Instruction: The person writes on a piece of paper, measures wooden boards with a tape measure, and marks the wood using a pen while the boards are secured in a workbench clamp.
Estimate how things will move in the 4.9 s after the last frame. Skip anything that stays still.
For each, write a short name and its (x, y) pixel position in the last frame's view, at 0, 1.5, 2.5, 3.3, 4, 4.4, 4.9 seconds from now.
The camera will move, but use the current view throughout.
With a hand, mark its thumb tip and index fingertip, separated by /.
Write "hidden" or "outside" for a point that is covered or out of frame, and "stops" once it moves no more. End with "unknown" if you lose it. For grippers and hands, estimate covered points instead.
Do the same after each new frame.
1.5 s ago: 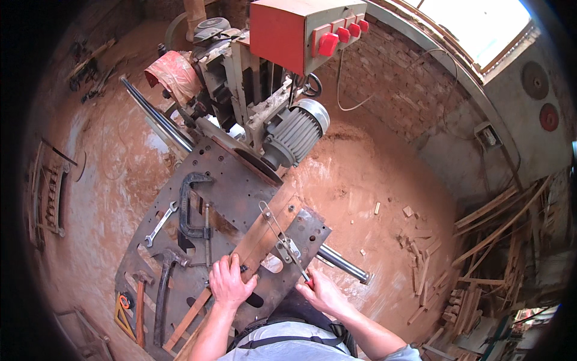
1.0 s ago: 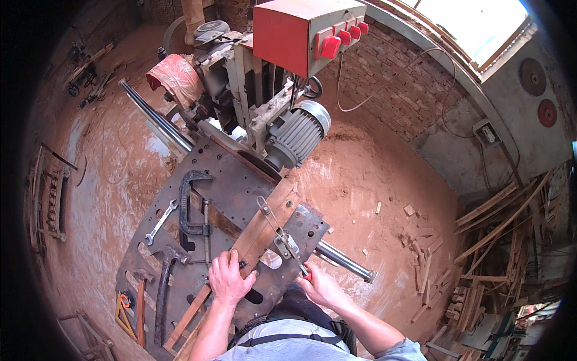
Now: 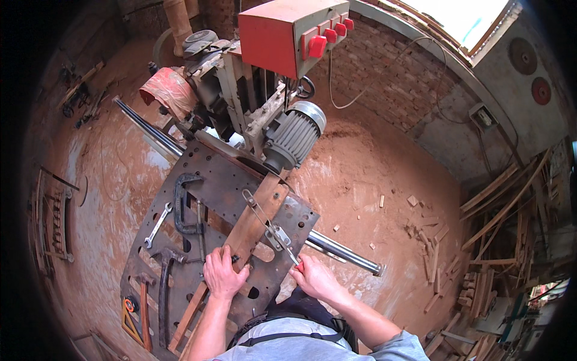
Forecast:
black marker pen: hidden (219, 279) (259, 305) hidden hidden hidden outside
short straight wooden strip: (188, 316) (188, 316) (190, 315) (169, 323) hidden hidden hidden
slightly curved wooden board: (253, 212) (257, 226) (257, 226) (257, 226) hidden hidden hidden
slotted metal sliding table: (209, 236) (199, 275) (199, 275) (199, 275) hidden hidden hidden
left hand: (245, 268)/(227, 248) (260, 267)/(239, 249) (185, 325)/(174, 314) outside outside outside outside
right hand: (292, 271)/(301, 260) (330, 266)/(330, 224) (258, 318)/(257, 315) (223, 321)/(233, 318) outside outside outside

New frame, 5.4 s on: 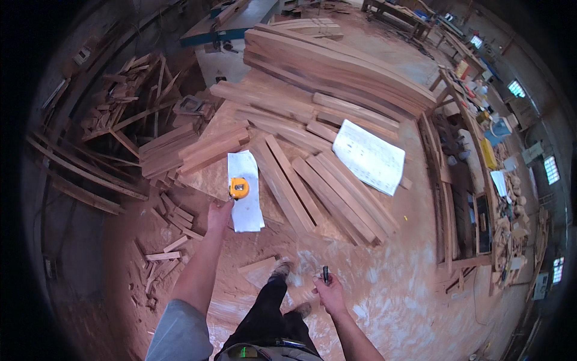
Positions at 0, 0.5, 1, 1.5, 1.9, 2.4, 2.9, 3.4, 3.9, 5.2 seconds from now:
yellow tape measure: (239, 189) (239, 191) (239, 189) (245, 190) (252, 188) (244, 172) (364, 148) (376, 149) (380, 141) (248, 226)
black marker pen: (325, 274) (324, 272) (332, 274) (351, 274) (356, 275) (379, 281) (383, 311) (383, 316) (394, 310) (314, 240)
folded white paper: (245, 194) (245, 195) (245, 194) (246, 197) (251, 197) (242, 184) (363, 154) (373, 163) (367, 154) (367, 154)
left hand: (232, 203)/(221, 204) (238, 193)/(221, 198) (241, 192)/(229, 201) (241, 193)/(233, 196) (249, 191)/(241, 191) (237, 176)/(237, 174) (362, 149)/(356, 147) (368, 155)/(367, 135) (380, 152)/(374, 134) (248, 222)/(256, 226)
right hand: (315, 279)/(320, 278) (316, 274)/(319, 278) (324, 278)/(325, 282) (344, 276)/(344, 280) (350, 277)/(349, 283) (373, 284)/(371, 289) (379, 311)/(374, 316) (381, 317)/(375, 320) (390, 311)/(387, 317) (302, 235)/(305, 242)

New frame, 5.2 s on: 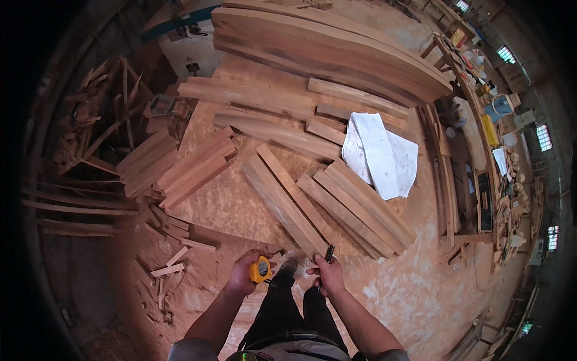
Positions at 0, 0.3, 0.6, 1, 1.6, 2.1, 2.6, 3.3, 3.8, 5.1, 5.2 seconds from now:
yellow tape measure: (261, 270) (272, 271) (282, 278) (266, 247) outside outside outside outside outside outside outside
black marker pen: (328, 256) (327, 263) (340, 306) (348, 336) outside outside outside outside outside outside outside
slightly curved wooden board: (281, 212) (290, 219) (314, 272) (274, 231) hidden hidden hidden hidden hidden hidden hidden
left hand: (255, 253)/(265, 254) (262, 249)/(273, 255) (269, 252)/(281, 259) (266, 222)/(270, 227) (384, 338)/(383, 330) outside outside outside outside outside outside
right hand: (316, 255)/(318, 259) (316, 266)/(315, 265) (330, 310)/(335, 298) (340, 336)/(346, 326) outside outside outside outside outside outside outside

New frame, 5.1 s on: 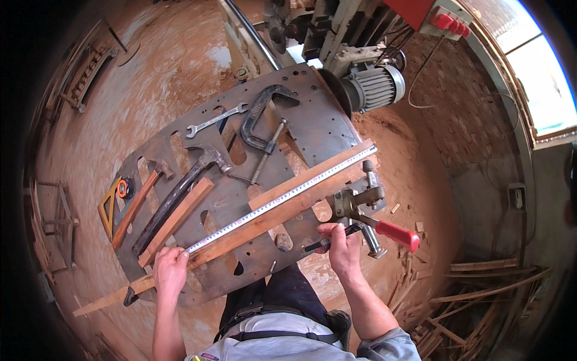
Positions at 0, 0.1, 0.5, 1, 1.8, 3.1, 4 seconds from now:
yellow tape measure: (177, 260) (177, 260) (179, 260) (179, 261) (178, 260) (125, 234) (131, 225)
black marker pen: (332, 237) (330, 236) (308, 233) (298, 233) (295, 232) (306, 228) (297, 233)
left hand: (185, 254)/(183, 253) (185, 254)/(183, 253) (187, 255)/(185, 254) (188, 256)/(185, 255) (188, 256)/(185, 255) (133, 227)/(133, 228) (260, 209)/(248, 214)
right hand: (331, 224)/(318, 226) (329, 224)/(316, 224) (289, 228)/(295, 224) (278, 229)/(281, 220) (276, 229)/(280, 220) (289, 227)/(290, 220) (279, 229)/(281, 220)

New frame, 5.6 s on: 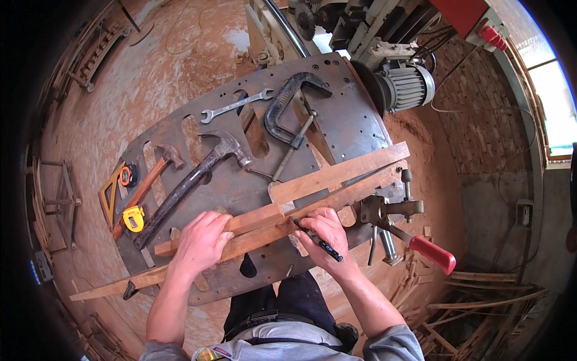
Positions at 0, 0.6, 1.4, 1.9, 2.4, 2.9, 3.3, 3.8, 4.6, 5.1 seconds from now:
black marker pen: (318, 241) (319, 239) (319, 241) (320, 241) (320, 241) (321, 239) (321, 238) (286, 243) (137, 245) (136, 245)
left hand: (229, 238)/(227, 220) (235, 238)/(232, 220) (235, 239)/(234, 223) (235, 241)/(234, 222) (235, 241)/(235, 222) (235, 243)/(236, 222) (236, 241)/(237, 222) (251, 256)/(248, 246) (133, 259)/(129, 256) (132, 259)/(125, 249)
right hand: (298, 235)/(303, 224) (298, 233)/(304, 223) (297, 234)/(303, 224) (297, 234)/(303, 225) (299, 234)/(304, 225) (298, 234)/(303, 224) (300, 232)/(304, 223) (256, 245)/(256, 247) (299, 136)/(319, 132) (299, 140)/(312, 141)

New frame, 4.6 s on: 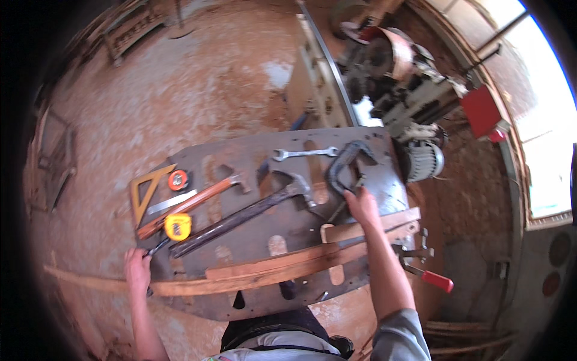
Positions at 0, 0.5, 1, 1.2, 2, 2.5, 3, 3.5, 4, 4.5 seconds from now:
large metal C-clamp: (344, 164) (347, 162) (345, 171) (281, 262) (250, 282) (245, 278) (249, 281) (247, 276) (237, 273) (263, 286)
left hand: (147, 261)/(144, 256) (148, 261)/(141, 248) (156, 265)/(153, 253) (254, 303)/(259, 285) (257, 290)/(259, 289) (255, 289)/(259, 289) (258, 285)/(263, 286) (252, 285)/(256, 284) (233, 283)/(235, 281) (316, 257)/(309, 247)
right hand: (345, 191)/(356, 191) (342, 195)/(350, 196) (366, 200)/(358, 217) (327, 280)/(314, 292) (283, 330)/(287, 313) (289, 328)/(285, 326) (285, 329)/(306, 316) (276, 316)/(282, 313) (321, 318)/(314, 306) (375, 310)/(374, 305)

